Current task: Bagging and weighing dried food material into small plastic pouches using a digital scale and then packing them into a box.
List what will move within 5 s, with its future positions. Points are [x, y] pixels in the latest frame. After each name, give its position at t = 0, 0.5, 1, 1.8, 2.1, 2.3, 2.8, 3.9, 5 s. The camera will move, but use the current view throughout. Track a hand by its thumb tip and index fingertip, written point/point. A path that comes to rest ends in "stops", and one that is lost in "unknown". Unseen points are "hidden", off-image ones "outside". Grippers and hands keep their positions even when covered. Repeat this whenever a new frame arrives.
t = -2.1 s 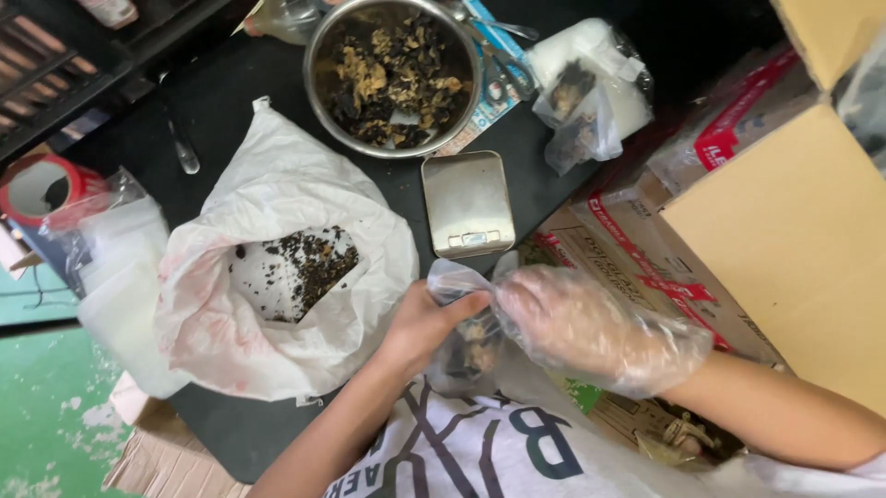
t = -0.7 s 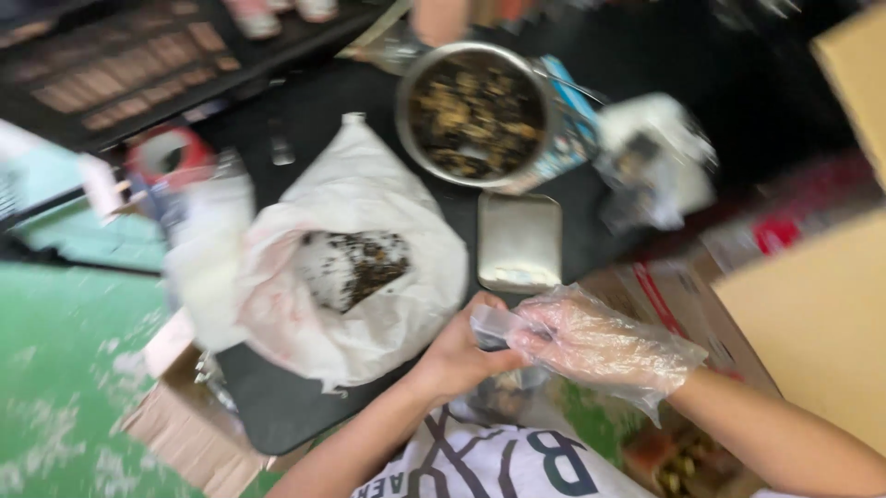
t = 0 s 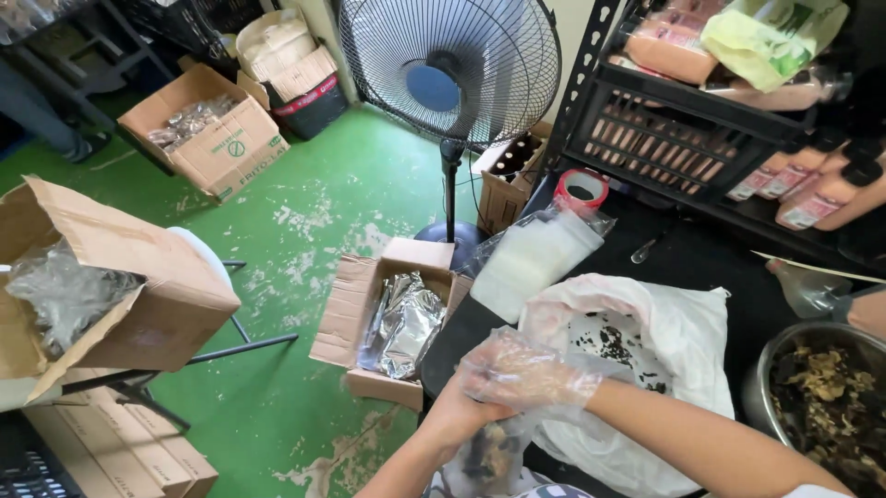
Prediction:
clear pouch filled with dried food: [491, 443] [483, 426] [489, 428] [406, 392] [437, 408] [434, 412] [402, 409] [404, 385] [375, 349]
left hand: [522, 407]/[514, 363] [509, 395]/[493, 366] [481, 372]/[471, 382] [380, 345]/[385, 348] [434, 353]/[437, 343] [428, 356]/[428, 372] [380, 350]/[385, 367] [389, 339]/[396, 332] [354, 298]/[361, 316]
right hand: [477, 381]/[503, 393] [478, 374]/[510, 386] [475, 378]/[511, 385] [450, 357]/[457, 360] [437, 352]/[457, 368] [426, 362]/[467, 370] [436, 360]/[460, 367] [414, 332]/[440, 334] [376, 290]/[381, 299]

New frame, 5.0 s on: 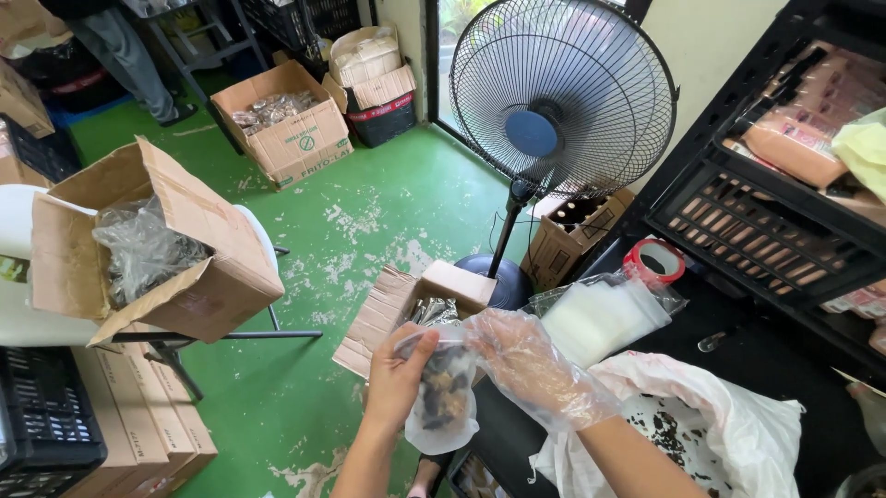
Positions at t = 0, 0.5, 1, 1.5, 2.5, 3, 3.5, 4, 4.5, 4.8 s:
clear pouch filled with dried food: [442, 387] [460, 401] [466, 380] outside outside stops
left hand: [435, 333]/[436, 351] [474, 338]/[465, 364] [473, 330]/[476, 338] [720, 487]/[726, 486] outside outside [368, 451]/[345, 463] [217, 337]/[223, 335] [417, 324]/[424, 316] [546, 353]/[538, 348]
right hand: [471, 335]/[464, 341] [476, 348]/[493, 368] [515, 337]/[523, 354] outside outside outside/[698, 449] [402, 344]/[396, 307] [251, 299]/[239, 288] [440, 310]/[447, 295] [563, 375]/[580, 378]

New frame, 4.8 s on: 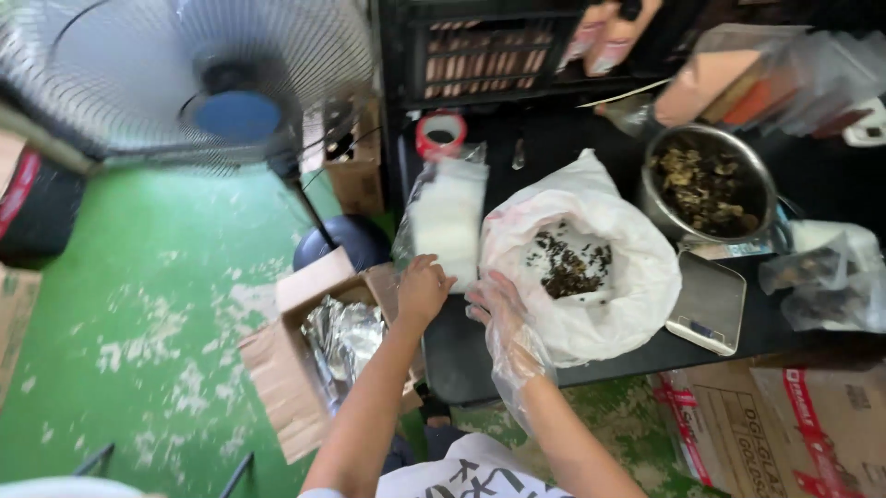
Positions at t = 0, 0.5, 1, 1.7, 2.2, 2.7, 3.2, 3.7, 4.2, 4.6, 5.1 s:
empty clear plastic pouch: hidden [446, 242] [186, 351] outside outside outside outside outside outside outside outside
left hand: [453, 279]/[443, 281] [439, 264]/[440, 265] [209, 380]/[214, 376] outside outside outside outside outside outside outside outside
right hand: [486, 287]/[492, 273] [458, 284]/[453, 285] [252, 370]/[236, 360] outside outside outside outside outside outside outside outside

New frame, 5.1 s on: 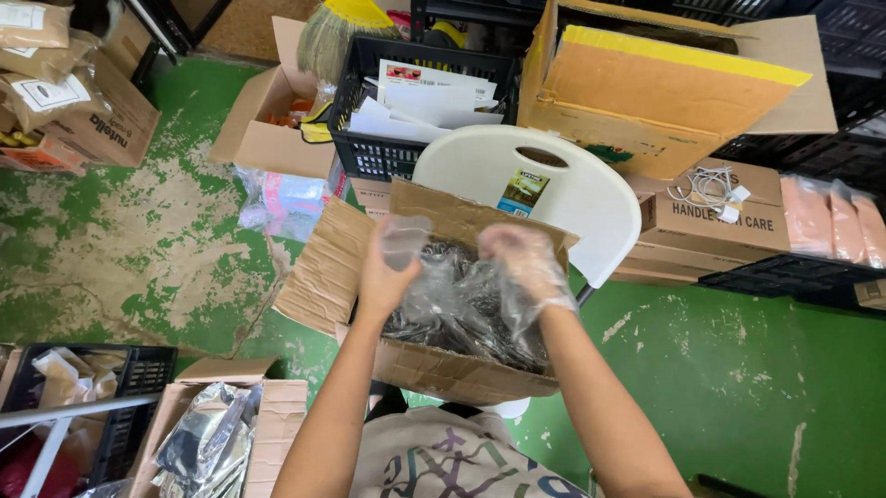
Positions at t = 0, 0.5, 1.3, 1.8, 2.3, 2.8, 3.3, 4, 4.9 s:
empty clear plastic pouch: [404, 249] [412, 300] [403, 313] [443, 297] [413, 309] [379, 337] [379, 329] [386, 333] [391, 335]
left hand: [422, 259]/[387, 214] [434, 305]/[414, 260] [411, 324]/[409, 285] [456, 314]/[460, 270] [423, 337]/[408, 278] [404, 348]/[354, 299] [399, 344]/[355, 294] [405, 347]/[369, 296] [406, 352]/[375, 300]
right hand: [482, 245]/[472, 241] [449, 305]/[453, 290] [452, 308]/[450, 324] [443, 326]/[450, 316] [457, 321]/[464, 312] [467, 343]/[472, 333] [468, 350]/[472, 340] [470, 362]/[474, 352] [432, 307]/[437, 301]

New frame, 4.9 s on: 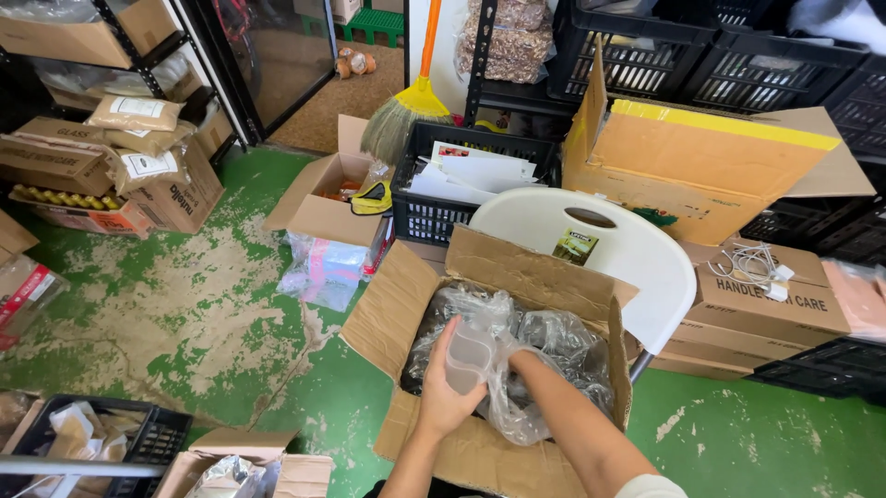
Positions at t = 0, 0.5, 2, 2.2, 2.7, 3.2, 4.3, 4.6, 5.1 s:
empty clear plastic pouch: [468, 358] [460, 361] [446, 341] [438, 329] [395, 294] [288, 308] outside outside outside
small pale blue-white sachet: hidden hidden [505, 337] [506, 326] [467, 275] [292, 255] outside outside outside
left hand: [482, 378]/[455, 319] [478, 375]/[451, 321] [466, 353]/[433, 308] [459, 339]/[421, 295] [422, 315]/[379, 267] [309, 335]/[257, 272] [54, 176]/outside outside outside
right hand: [485, 361]/[489, 357] [499, 344]/[501, 351] [511, 326]/[513, 333] [518, 313]/[509, 315] [444, 306]/[445, 277] [267, 254]/[280, 260] outside/[2, 133] outside outside

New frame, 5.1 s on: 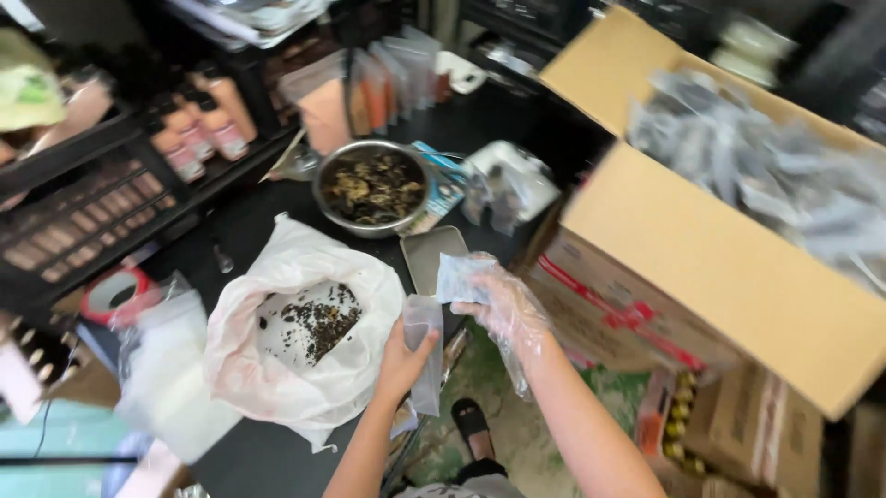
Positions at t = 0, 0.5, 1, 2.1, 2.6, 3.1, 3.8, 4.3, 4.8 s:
empty clear plastic pouch: [424, 353] [377, 357] outside outside outside outside outside outside outside
small pale blue-white sachet: [461, 278] [369, 285] outside outside outside outside outside outside outside
left hand: [442, 328]/[412, 304] [371, 315]/[332, 333] outside outside outside outside outside outside outside
right hand: [462, 274]/[466, 260] [353, 291]/[359, 272] outside outside outside outside outside outside outside

